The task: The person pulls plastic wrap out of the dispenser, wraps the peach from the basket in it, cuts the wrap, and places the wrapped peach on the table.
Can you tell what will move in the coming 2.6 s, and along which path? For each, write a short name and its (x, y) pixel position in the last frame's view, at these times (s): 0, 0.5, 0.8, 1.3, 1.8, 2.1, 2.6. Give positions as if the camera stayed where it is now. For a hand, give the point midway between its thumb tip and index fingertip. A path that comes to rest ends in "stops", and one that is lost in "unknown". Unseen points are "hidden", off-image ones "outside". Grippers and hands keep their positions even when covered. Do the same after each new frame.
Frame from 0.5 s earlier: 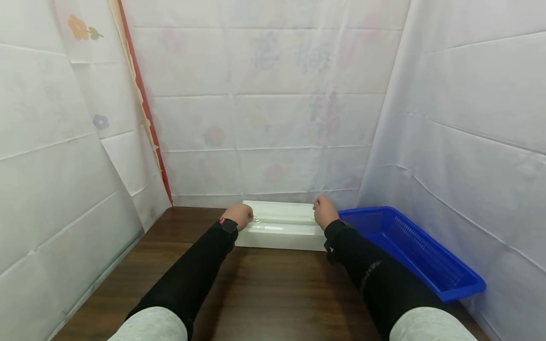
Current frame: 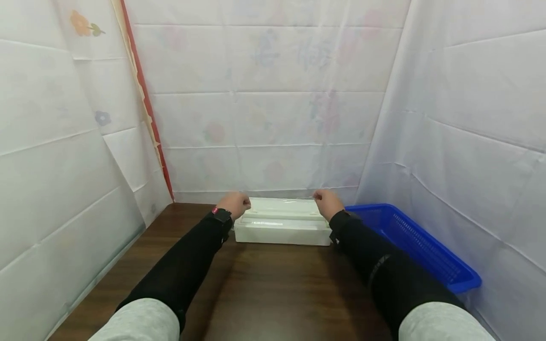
clear plastic wrap: (282, 211) (283, 205) (285, 203) (285, 202) (285, 200) (285, 199) (286, 196)
left hand: (242, 208) (240, 197) (242, 192) (241, 190) (240, 186) (240, 183) (240, 178)
right hand: (308, 198) (311, 190) (315, 188) (316, 186) (317, 182) (318, 180) (320, 177)

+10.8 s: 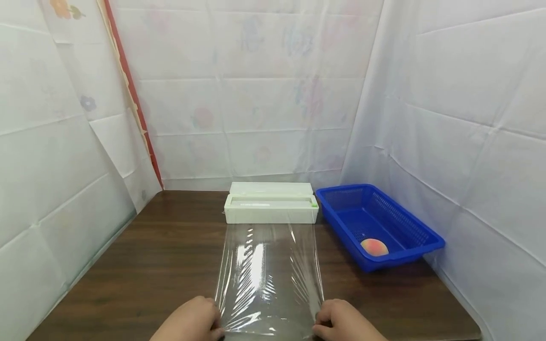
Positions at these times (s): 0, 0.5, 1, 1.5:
right hand: (310, 336) (314, 338) outside (324, 327)

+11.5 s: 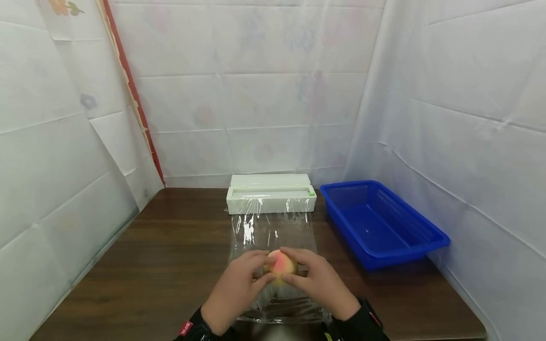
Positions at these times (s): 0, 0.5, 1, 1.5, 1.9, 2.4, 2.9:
yellow-pink peach: (280, 267) (281, 274) (280, 275) (280, 278) stops
left hand: (270, 274) (270, 277) (266, 282) (268, 282) (254, 281) (229, 324) unknown
right hand: (273, 265) (272, 270) (269, 272) (271, 275) (287, 271) (302, 318) (299, 307)

